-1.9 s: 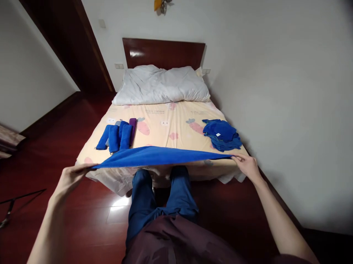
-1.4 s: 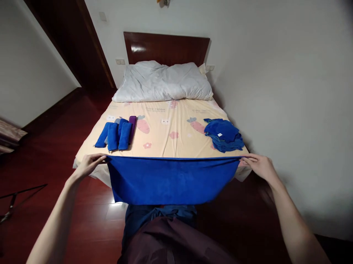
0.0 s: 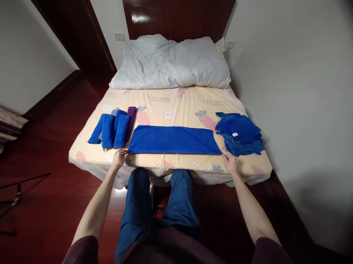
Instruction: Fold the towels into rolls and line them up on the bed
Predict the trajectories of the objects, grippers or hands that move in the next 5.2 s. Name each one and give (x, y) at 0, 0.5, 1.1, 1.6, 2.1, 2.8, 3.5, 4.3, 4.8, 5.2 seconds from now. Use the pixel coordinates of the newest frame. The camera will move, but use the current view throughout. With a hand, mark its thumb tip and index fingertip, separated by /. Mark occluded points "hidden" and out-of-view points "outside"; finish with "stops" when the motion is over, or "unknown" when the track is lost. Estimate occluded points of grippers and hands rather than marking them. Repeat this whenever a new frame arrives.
left hand: (126, 153)/(129, 153) (129, 162)/(131, 162) (161, 152)/(159, 144) (161, 152)/(160, 144) (160, 153)/(160, 144) (160, 153)/(160, 143) (159, 153)/(159, 144) (150, 136)/(147, 130) (150, 139)/(146, 133) (147, 147)/(144, 141)
right hand: (222, 154)/(220, 155) (224, 168)/(219, 166) (166, 151)/(167, 143) (184, 150)/(185, 143) (207, 148)/(212, 143) (195, 139)/(196, 133) (207, 134)/(211, 130) (180, 152)/(184, 146) stops

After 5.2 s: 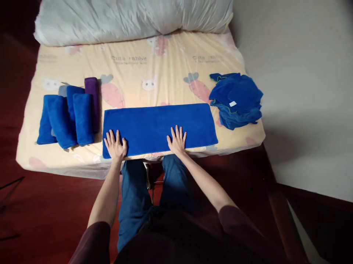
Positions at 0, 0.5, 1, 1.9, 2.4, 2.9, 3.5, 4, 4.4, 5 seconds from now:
left hand: (125, 139)/(118, 130) (126, 138)/(120, 130) (128, 171)/(119, 163) (143, 188)/(134, 177) (143, 188)/(135, 177) (149, 131)/(151, 131) (160, 108)/(161, 106) (160, 105)/(161, 104) (158, 104)/(160, 102) (151, 94)/(153, 92)
right hand: (170, 136)/(173, 127) (200, 125)/(204, 117) (209, 143)/(215, 135) (164, 166)/(163, 162) (164, 156)/(163, 155) (163, 151)/(163, 152) (164, 151)/(162, 149) (164, 152)/(162, 151) (164, 153)/(161, 152) (170, 154)/(167, 155)

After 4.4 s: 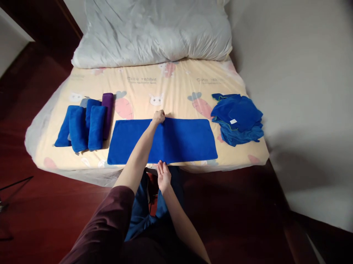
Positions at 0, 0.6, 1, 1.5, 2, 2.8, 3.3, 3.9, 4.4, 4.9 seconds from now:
blue towel: (163, 140) (161, 139) (163, 144) (156, 135) (166, 175) (153, 185) (151, 114) (157, 139) (158, 144) (158, 145)
left hand: (163, 117)/(165, 115) (157, 109)/(159, 107) (129, 91)/(127, 92) (22, 69)/(23, 53) (19, 122)/(24, 102) unknown
right hand: (165, 163)/(163, 162) (170, 164)/(167, 165) (207, 151)/(208, 147) (317, 88)/(302, 75) outside/(345, 142) (216, 169)/(224, 154) (198, 114)/(204, 111) (177, 158)/(183, 158) (180, 165)/(188, 167) (178, 147)/(183, 146)

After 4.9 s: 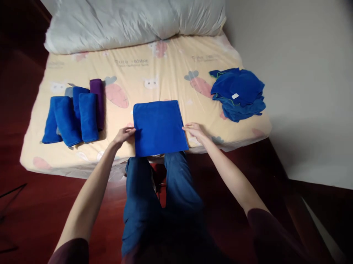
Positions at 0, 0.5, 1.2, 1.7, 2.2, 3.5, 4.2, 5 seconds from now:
left hand: (138, 130)/(135, 129) (137, 103)/(135, 103) (140, 107)/(136, 105) (142, 100)/(135, 97) (154, 111)/(149, 104) (144, 154)/(136, 143) (144, 172)/(142, 164) (136, 158)/(140, 148)
right hand: (180, 128)/(186, 127) (174, 101)/(176, 101) (173, 99)/(175, 100) (171, 96)/(173, 93) (164, 109)/(165, 101) (171, 143)/(173, 132) (184, 162)/(178, 159) (183, 151)/(178, 143)

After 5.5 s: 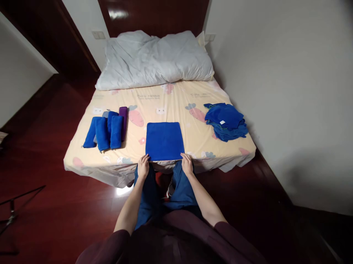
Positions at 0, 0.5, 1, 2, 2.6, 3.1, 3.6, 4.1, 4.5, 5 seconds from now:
right hand: (184, 158)/(179, 154) (186, 160)/(181, 157) (186, 163)/(179, 157) (186, 155)/(185, 153) (187, 154)/(186, 153) (190, 154)/(189, 152) (183, 159)/(181, 153) (182, 160)/(180, 152) (186, 159)/(183, 152) (187, 158)/(184, 151)

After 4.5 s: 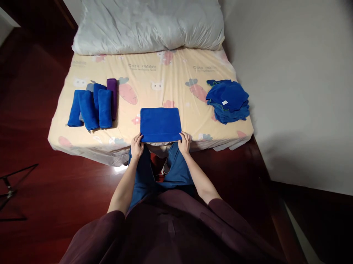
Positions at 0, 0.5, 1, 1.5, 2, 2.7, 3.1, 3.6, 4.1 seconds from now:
blue towel: (161, 125) (160, 125) (161, 124) (160, 126) (161, 126) (160, 127) (160, 126) (161, 128) (161, 134)

